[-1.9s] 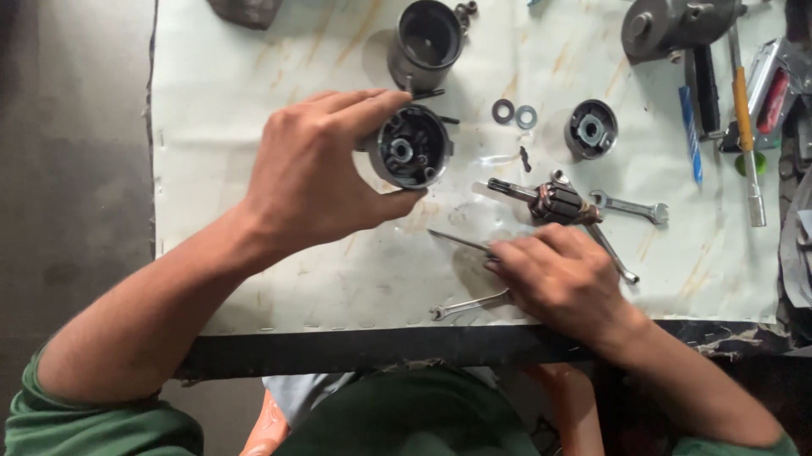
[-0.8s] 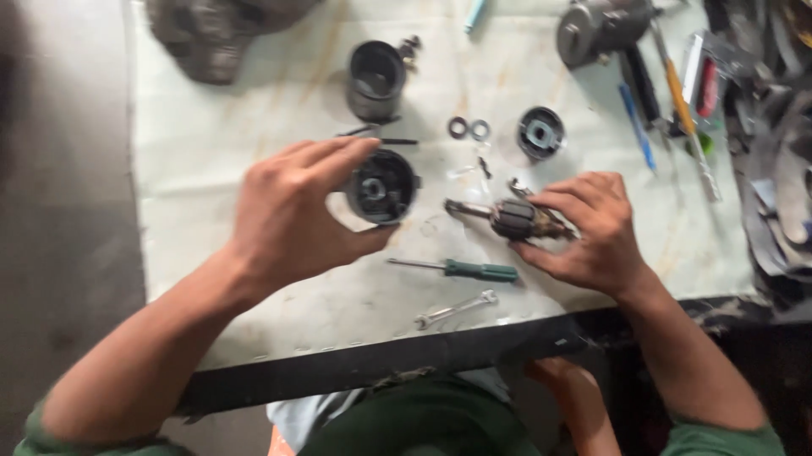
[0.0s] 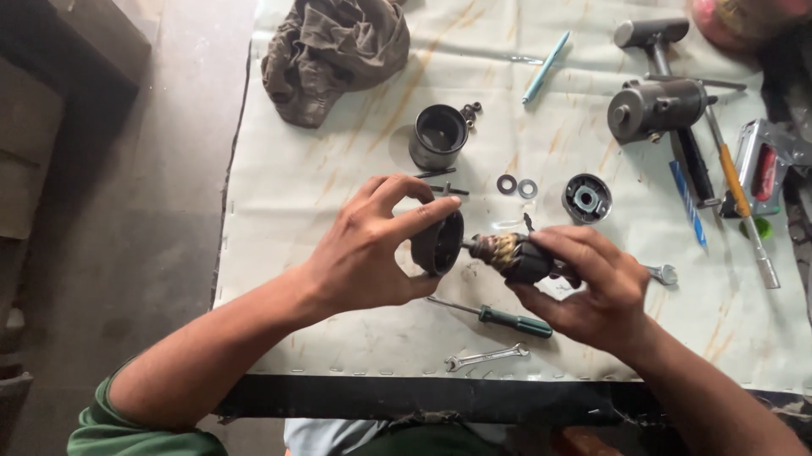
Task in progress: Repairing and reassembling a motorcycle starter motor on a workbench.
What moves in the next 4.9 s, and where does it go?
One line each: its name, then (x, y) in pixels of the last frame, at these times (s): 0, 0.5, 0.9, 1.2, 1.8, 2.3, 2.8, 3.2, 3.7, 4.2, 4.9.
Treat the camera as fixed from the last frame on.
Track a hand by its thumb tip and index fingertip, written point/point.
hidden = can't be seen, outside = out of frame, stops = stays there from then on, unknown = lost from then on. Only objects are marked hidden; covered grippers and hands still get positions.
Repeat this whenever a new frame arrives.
rear end cap with brush holder: (438, 242) (440, 257) (441, 261) (445, 263) (459, 244) (465, 257) (455, 252) (452, 253) (449, 251) (451, 246) (431, 238)
armature with splined shaft: (524, 258) (495, 256) (488, 265) (492, 261) (505, 243) (498, 257) (480, 251) (474, 253) (463, 267) (461, 274) (453, 253)
cylindrical motor housing: (438, 137) (438, 137) (438, 137) (438, 137) (438, 137) (438, 137) (438, 137) (438, 137) (550, 140) (604, 252) (566, 292)
left hand: (433, 275)/(458, 203) (432, 290)/(471, 220) (436, 292)/(471, 223) (438, 289)/(477, 226) (471, 269)/(473, 210) (476, 293)/(477, 221) (467, 290)/(463, 219) (462, 294)/(460, 222) (440, 283)/(459, 216) (442, 277)/(463, 205) (451, 270)/(434, 203)
right hand: (512, 280)/(536, 233) (500, 285)/(500, 254) (506, 288)/(484, 279) (507, 289)/(504, 259) (512, 284)/(534, 223) (637, 275)/(729, 205) (583, 176)/(664, 97) (459, 170)/(484, 97) (523, 186)/(577, 89) (592, 288)/(619, 212) (603, 319)/(552, 248)

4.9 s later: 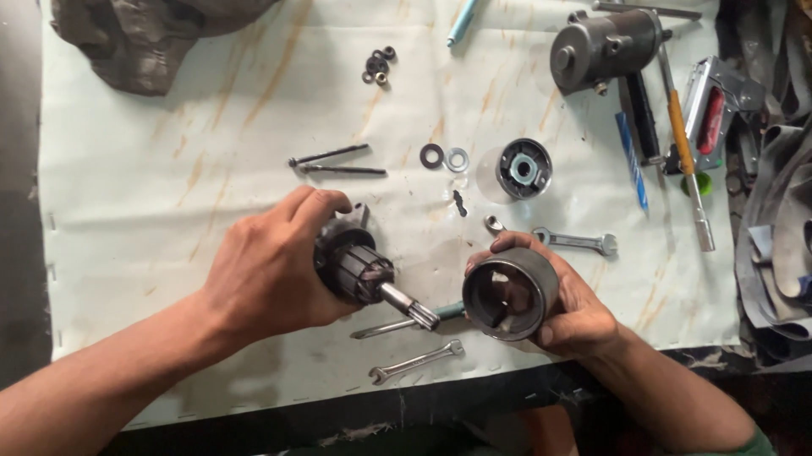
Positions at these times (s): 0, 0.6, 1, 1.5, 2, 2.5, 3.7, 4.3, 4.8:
rear end cap with brush holder: (343, 251) (347, 257) (347, 265) (363, 277) (361, 282) (359, 280) (358, 283) (370, 292) (371, 299)
armature with splined shaft: (365, 275) (373, 277) (396, 269) (412, 268) (404, 264) (397, 263) (400, 274) (409, 284) (409, 284)
cylindrical motor housing: (510, 293) (509, 286) (537, 294) (477, 285) (457, 269) (434, 263) (440, 273) stops
left hand: (371, 286)/(343, 207) (356, 298)/(348, 220) (356, 300)/(352, 231) (368, 299)/(365, 246) (367, 303)/(357, 254) (366, 308)/(352, 249) (371, 312)/(361, 245) (384, 323)/(371, 242) (384, 331)/(372, 245)
right hand: (544, 339)/(493, 244) (552, 306)/(516, 241) (503, 337)/(553, 270) (468, 329)/(492, 262) (444, 313)/(465, 248) (424, 309)/(419, 240) (434, 318)/(414, 251) (425, 320)/(424, 236) (427, 324)/(420, 234)

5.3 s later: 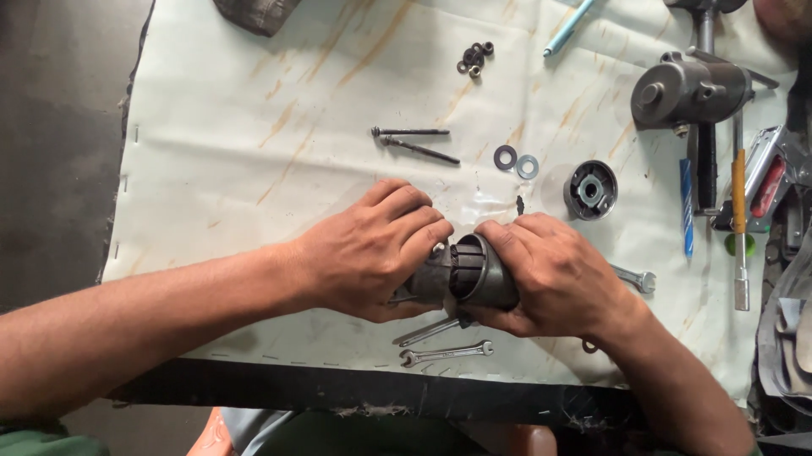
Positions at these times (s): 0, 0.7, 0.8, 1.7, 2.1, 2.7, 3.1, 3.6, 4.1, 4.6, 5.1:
rear end cap with brush holder: (428, 275) (424, 288) (430, 288) (438, 270) (447, 264) (429, 274) (413, 260) (392, 273) (400, 278) (390, 260) (373, 254)
armature with splined shaft: (467, 269) (457, 281) hidden hidden hidden (499, 303) (516, 289) (476, 279) (473, 325) (468, 295) (463, 273)
cylindrical motor housing: (487, 272) (479, 279) (486, 274) (491, 276) (492, 273) (483, 288) (464, 274) (437, 274) (438, 298) (434, 276) (416, 261)
front end cap: (590, 190) (590, 190) (590, 190) (590, 190) (590, 190) (590, 190) (590, 190) (590, 190) (590, 190) (576, 210) (579, 183)
left hand: (430, 303)/(444, 225) (415, 307)/(457, 253) (422, 309)/(457, 252) (434, 296)/(441, 249) (446, 281)/(447, 258) (439, 302)/(484, 240) (430, 293)/(443, 232) (420, 303)/(447, 231) (398, 310)/(453, 262) (406, 296)/(441, 235) (387, 281)/(413, 222)
right hand: (470, 311)/(486, 225) (472, 314)/(463, 235) (476, 305)/(467, 230) (465, 309)/(486, 234) (478, 306)/(493, 234) (490, 347)/(527, 246) (484, 325)/(492, 244) (482, 361)/(575, 223) (577, 229)/(610, 139) (560, 250)/(573, 174) (545, 222)/(584, 151)

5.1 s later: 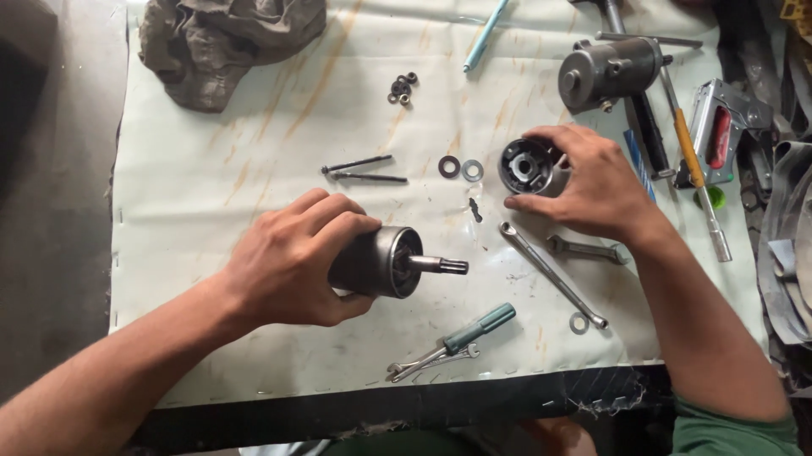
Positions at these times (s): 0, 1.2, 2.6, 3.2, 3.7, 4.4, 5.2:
armature with splined shaft: (428, 263) (427, 276) (428, 233) (437, 238) (431, 231) (429, 232) (475, 256)
cylindrical motor housing: (383, 261) (379, 271) (379, 246) (389, 248) (382, 243) (380, 245) (402, 260)
front end cap: (532, 167) hidden (527, 159) (527, 159) (536, 166) (479, 217) (447, 259)
dark flat washer: (449, 167) (472, 178) (471, 216) hidden hidden hidden hidden
silver flat washer: (472, 171) hidden (476, 217) hidden hidden hidden hidden
left hand: (363, 285)/(370, 226) (362, 297)/(362, 244) (369, 278)/(361, 220) (385, 280)/(371, 218) (379, 271)/(368, 215) (372, 273)/(366, 215) (390, 290)/(393, 231)
right hand: (510, 209)/(528, 138) (475, 196)/(455, 173) (473, 229)/(473, 213) (470, 253)/(458, 239) (530, 201)/(529, 129) (476, 256)/(470, 181) (447, 305)/(448, 225)

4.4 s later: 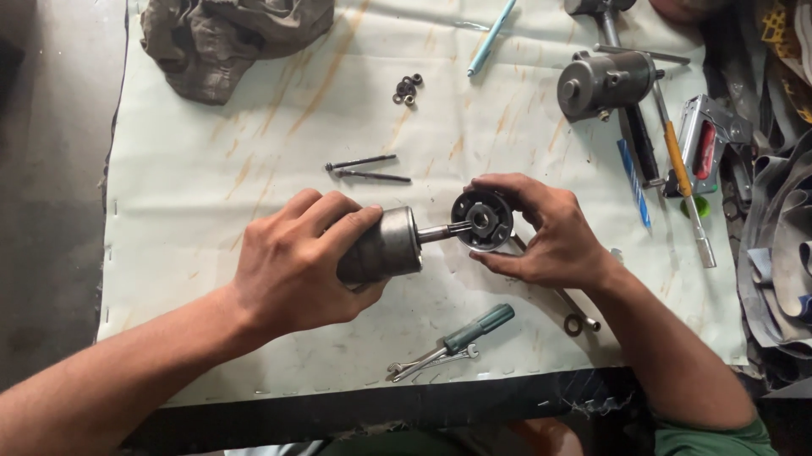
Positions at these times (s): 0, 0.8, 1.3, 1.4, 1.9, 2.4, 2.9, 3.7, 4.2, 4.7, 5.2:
rear end cap with brush holder: (346, 256) (363, 265) (361, 277) (360, 279) (377, 282) hidden hidden hidden hidden hidden hidden
armature with splined shaft: (435, 233) (480, 257) (480, 278) (480, 283) (480, 306) (432, 279) (378, 232) (368, 309) (374, 324) (386, 323) (383, 305)
cylindrical motor housing: (386, 244) (408, 260) (407, 270) (405, 271) (405, 283) (380, 274) (342, 266) (333, 303) (336, 308) (343, 305) (334, 298)
front end cap: (482, 219) (454, 259) (449, 268) (444, 271) (444, 294) (409, 281) (367, 247) (353, 307) (356, 313) (363, 308) (353, 300)
green-handled screwdriver: (457, 341) (457, 341) (457, 341) (457, 341) (457, 341) (457, 341) (462, 341) (489, 300) stops
long black bolt: (374, 176) (374, 176) (374, 176) (374, 176) (374, 176) (374, 176) (374, 176) (374, 176) (404, 204) (449, 245) (396, 315)
left hand: (377, 273)/(373, 215) (394, 290)/(401, 231) (397, 296)/(405, 234) (400, 298)/(405, 234) (395, 315)/(406, 247) (401, 303)/(405, 236) (373, 300)/(382, 224) (327, 347)/(379, 287) (327, 341)/(379, 291) (331, 340)/(387, 283) (332, 343)/(374, 289)
right hand: (477, 257)/(474, 184) (450, 305)/(455, 227) (442, 313)/(443, 248) (442, 308)/(438, 256) (433, 345)/(457, 256) (394, 323)/(433, 234) (490, 353)/(470, 331) (431, 230)/(423, 217) (412, 218)/(372, 187) (452, 251)/(452, 212) (409, 318)/(426, 293)

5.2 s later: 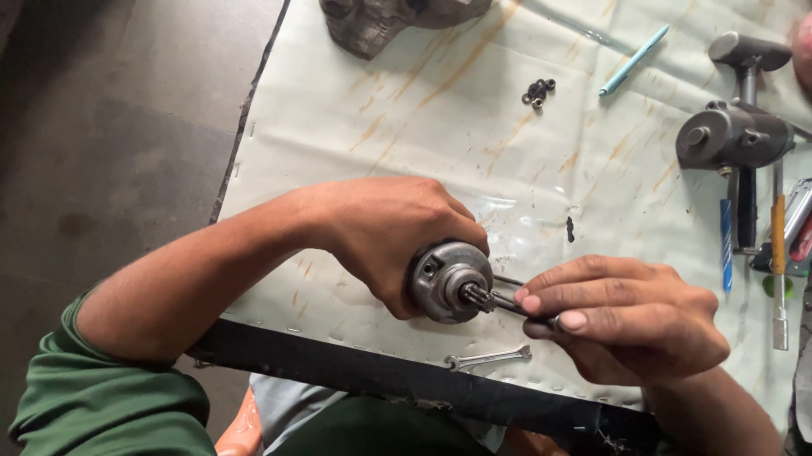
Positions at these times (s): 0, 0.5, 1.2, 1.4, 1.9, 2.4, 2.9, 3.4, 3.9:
armature with splined shaft: (476, 295) (477, 291) (501, 256) (502, 254) (499, 263) (503, 262) (506, 260) (499, 270) (461, 299)
front end cap: (453, 281) (454, 279) (466, 261) (468, 260) (469, 267) (471, 267) (476, 267) (467, 273) (445, 291)
long black bolt: (523, 310) (517, 301) (523, 276) (523, 274) (528, 272) (513, 287) (503, 297) (478, 304) (451, 328)
left hand: (416, 316)/(469, 276) (411, 318)/(470, 271) (416, 315)/(483, 250) (420, 316)/(481, 249) (449, 331)/(494, 245) (440, 317)/(508, 240) (443, 307)/(500, 242) (432, 311)/(498, 252) (410, 328)/(488, 271)
right hand: (528, 317)/(572, 300) (529, 299)/(548, 293) (537, 280)/(563, 267) (533, 277)/(548, 251) (532, 279)/(555, 243) (526, 294)/(545, 265) (510, 301)/(527, 276) (494, 310)/(488, 307) (490, 338)/(471, 324)

